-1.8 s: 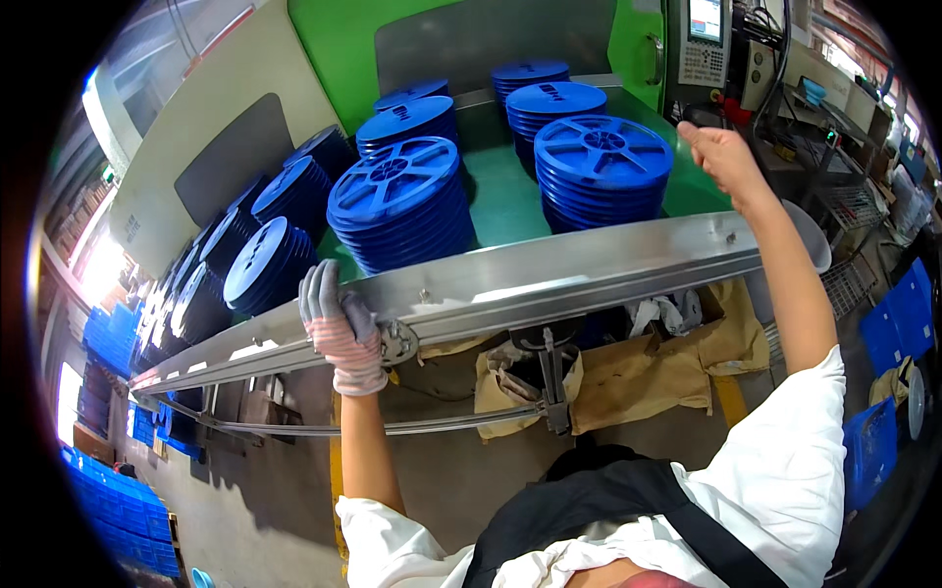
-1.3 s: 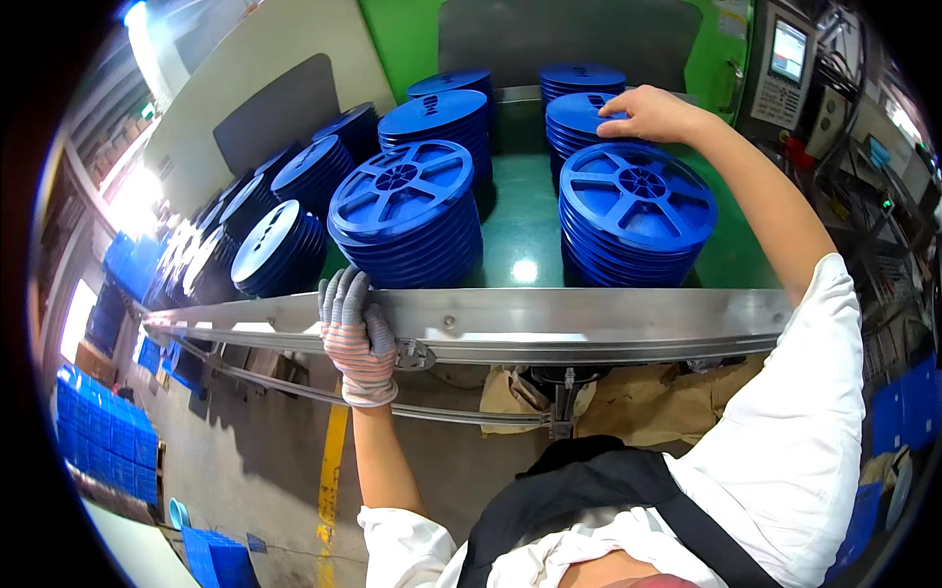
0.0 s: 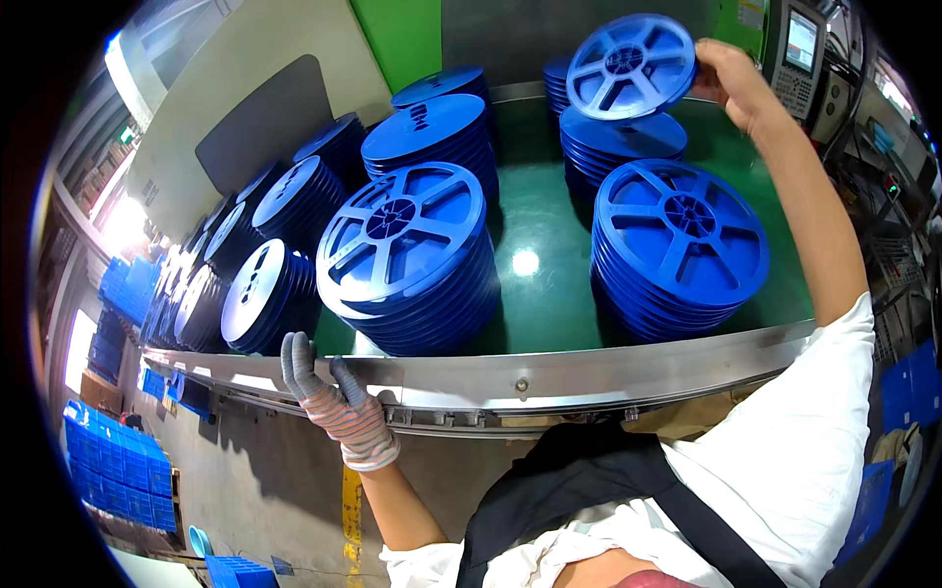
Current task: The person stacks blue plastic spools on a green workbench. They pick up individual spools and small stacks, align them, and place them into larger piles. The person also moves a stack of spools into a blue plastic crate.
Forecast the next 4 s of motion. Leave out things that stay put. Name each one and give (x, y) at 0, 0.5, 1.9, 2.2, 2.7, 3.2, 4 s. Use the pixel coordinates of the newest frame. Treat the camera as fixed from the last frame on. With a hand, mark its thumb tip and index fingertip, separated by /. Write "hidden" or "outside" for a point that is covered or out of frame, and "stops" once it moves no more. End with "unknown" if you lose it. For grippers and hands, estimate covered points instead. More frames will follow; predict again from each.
blue plastic spool: (630, 66) (627, 120) (617, 124) stops
blue plastic spool: (558, 68) (558, 68) (598, 62) (595, 69) stops
blue plastic spool: (397, 228) (397, 228) (397, 228) (397, 228) (397, 228) (388, 134) (387, 228)
left hand: (328, 361)/(299, 338) (333, 367)/(305, 340) (334, 376)/(309, 345) (331, 372)/(309, 342) (337, 367)/(313, 338) (352, 358)/(322, 327) (342, 353)/(323, 324)
right hand: (689, 40)/(676, 49) (696, 129)/(696, 126) (643, 62)/(634, 70) (655, 67)/(652, 71) (485, 265)/(462, 207) (438, 39)/(450, 46) (395, 253)/(411, 272)

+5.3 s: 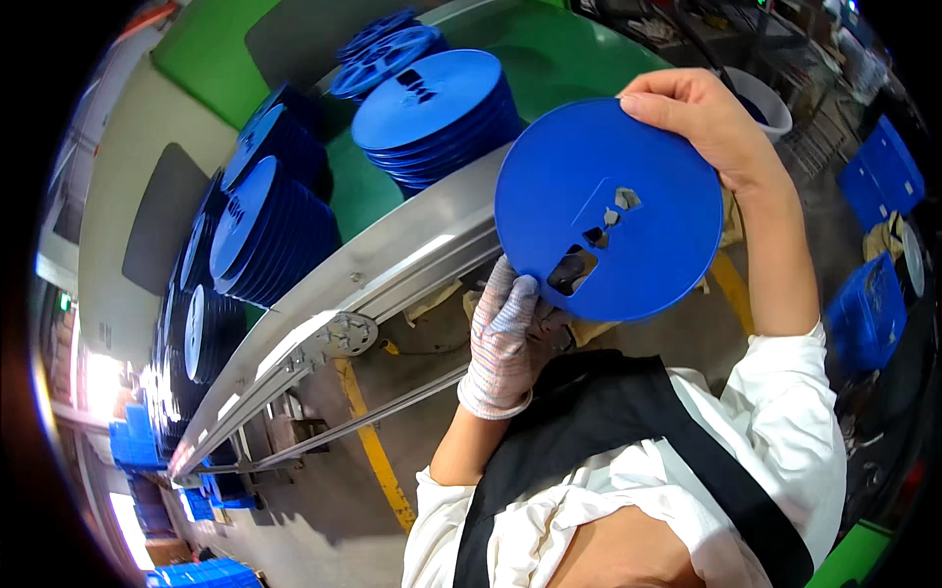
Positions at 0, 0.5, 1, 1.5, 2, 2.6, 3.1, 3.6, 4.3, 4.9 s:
blue plastic spool: (608, 210) (624, 234) (619, 242) (601, 247) (441, 277) (368, 291) (558, 356) (594, 361) (610, 367) (608, 376)
blue plastic spool: (427, 97) (427, 97) (427, 97) (427, 97) (427, 97) (468, 106) (563, 211) (601, 220) (618, 231) (621, 242)
left hand: (526, 280)/(537, 241) (550, 287)/(567, 257) (536, 301)/(556, 269) (504, 312)/(523, 277) (352, 347)/(338, 316) (303, 380)/(312, 380) (407, 298)/(442, 247) (524, 290)/(529, 268) (546, 291)/(560, 272) (545, 302)/(562, 277)
right hand: (623, 106)/(615, 117) (648, 132)/(634, 143) (642, 139)/(632, 162) (629, 120)/(611, 158) (503, 152)/(483, 142) (545, 112)/(520, 88) (655, 201)/(662, 190) (678, 169)/(665, 120) (706, 156)/(672, 154) (701, 164)/(677, 172)

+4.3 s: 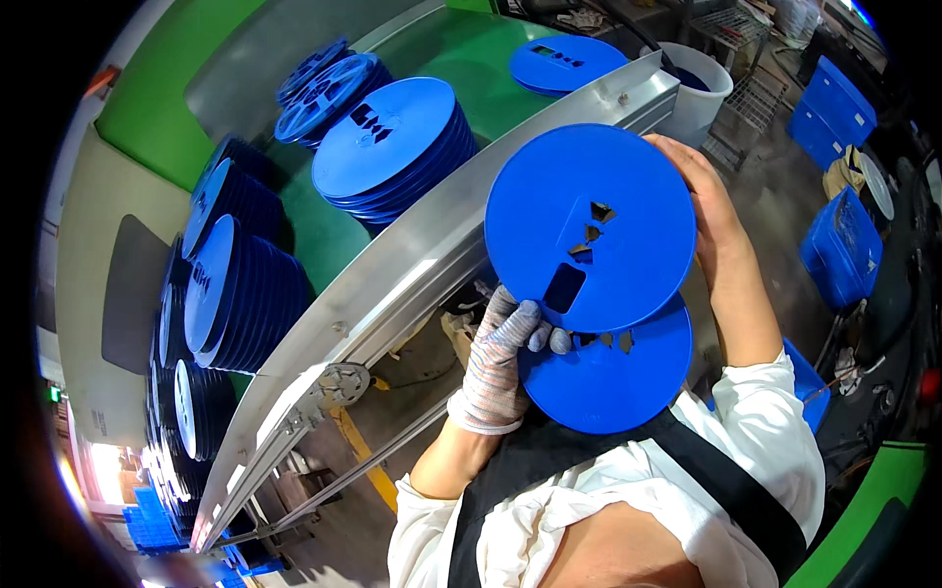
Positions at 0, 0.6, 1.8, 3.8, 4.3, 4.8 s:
blue plastic spool: (606, 363) (609, 374) (560, 371) (548, 389) (473, 353) hidden
blue plastic spool: (590, 229) (595, 240) (575, 187) hidden hidden hidden
left hand: (531, 304)/(540, 282) (533, 315)/(543, 286) (479, 347)/(486, 324) (484, 379)/(496, 362) (530, 492)/(532, 487) (527, 537)/(529, 533)
right hand: (665, 138)/(629, 142) (661, 147)/(638, 159) (637, 82)/(613, 89) (588, 342)/(574, 350) (483, 364)/(484, 350) (527, 446)/(511, 431)

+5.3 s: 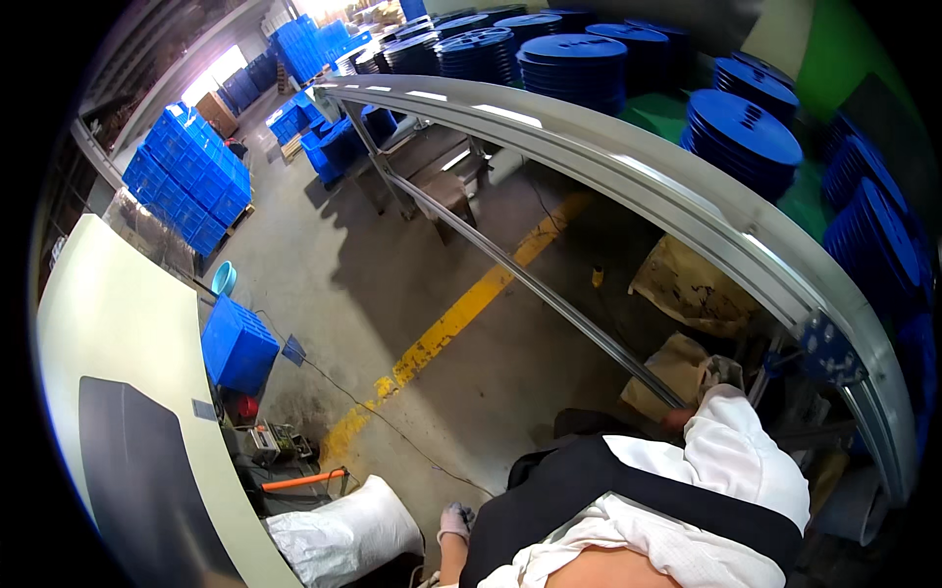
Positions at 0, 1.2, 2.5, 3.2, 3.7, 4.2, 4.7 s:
stack of blue spools: hidden (353, 62) (353, 62) (333, 32) (385, 28) (397, 28) (386, 29)
left hand: (464, 505)/(466, 507) (296, 322)/(300, 323) (343, 55)/(359, 58) (333, 27)/(341, 23) (386, 16)/(399, 16) (402, 26)/(417, 27) (387, 31)/(399, 30)
right hand: (662, 431)/(664, 427) (432, 252)/(437, 256) (371, 47)/(387, 53) (337, 23)/(354, 16) (398, 9)/(399, 16) (392, 27)/(414, 35) (391, 26)/(407, 31)

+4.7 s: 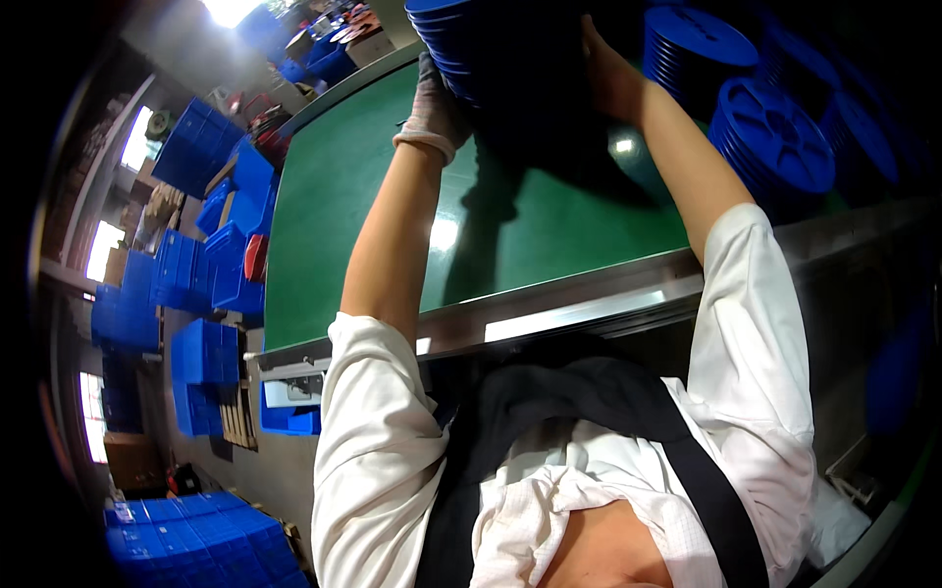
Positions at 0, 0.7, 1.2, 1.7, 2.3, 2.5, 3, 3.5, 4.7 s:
stack of blue spools: (497, 32) (233, 195) (192, 489) (242, 506) (207, 371) (218, 334) (275, 305) (295, 307) (232, 361)
stack of blue spools: (524, 110) (282, 317) (249, 545) (284, 521) (232, 398) hidden hidden hidden (244, 370)
left hand: (435, 55)/(477, 40) (182, 272)/(206, 217) (235, 510)/(208, 495) (269, 536)/(267, 515) (222, 400)/(223, 386) (237, 358)/(235, 350) (288, 323)/(291, 318) (313, 322)/(312, 315) (262, 393)/(256, 378)
right hand: (583, 14)/(547, 33) (259, 108)/(278, 169) (189, 481)/(201, 461) (256, 474)/(260, 476) (224, 343)/(228, 345) (236, 310)/(240, 309) (306, 290)/(307, 294) (328, 290)/(328, 300) (429, 519)/(436, 508)

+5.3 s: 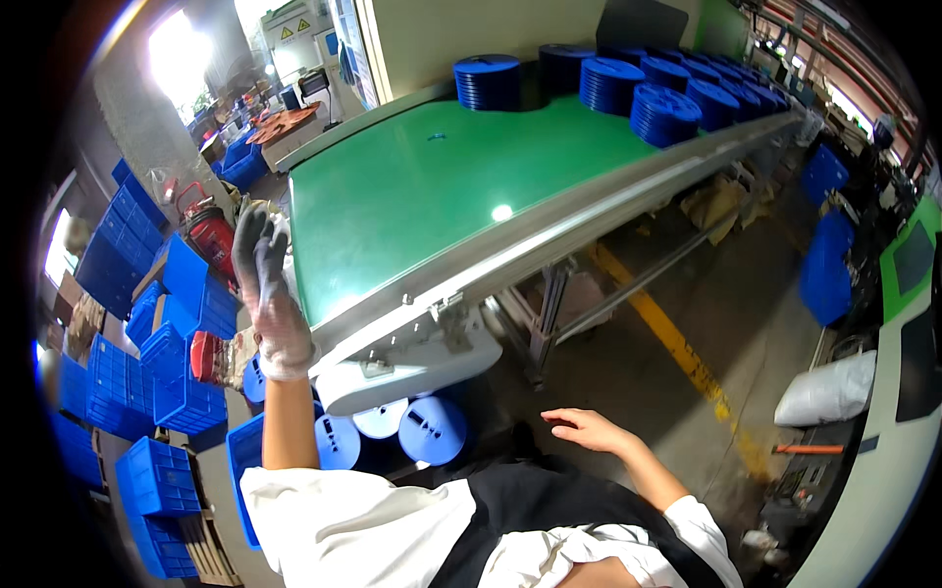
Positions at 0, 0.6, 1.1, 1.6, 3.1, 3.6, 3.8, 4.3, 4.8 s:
stack of blue spools: (565, 69) (565, 69) (565, 69) hidden (568, 67) (563, 68) (553, 74) (549, 81) (543, 91)
left hand: (265, 245)/(262, 210) (427, 151)/(441, 130) (425, 145)/(426, 137) (453, 127)/(448, 123) (464, 127)/(457, 122) (463, 128)/(457, 123) (460, 131)/(453, 125) (461, 129)/(457, 123) (466, 140)/(466, 133)
right hand: (556, 431)/(547, 414) (597, 209)/(535, 202) (537, 45)/(528, 49) (539, 96)/(543, 90) (563, 89)/(558, 87) (556, 91)/(552, 91) (546, 100)/(542, 100) (537, 105)/(538, 107) (531, 123)/(529, 122)

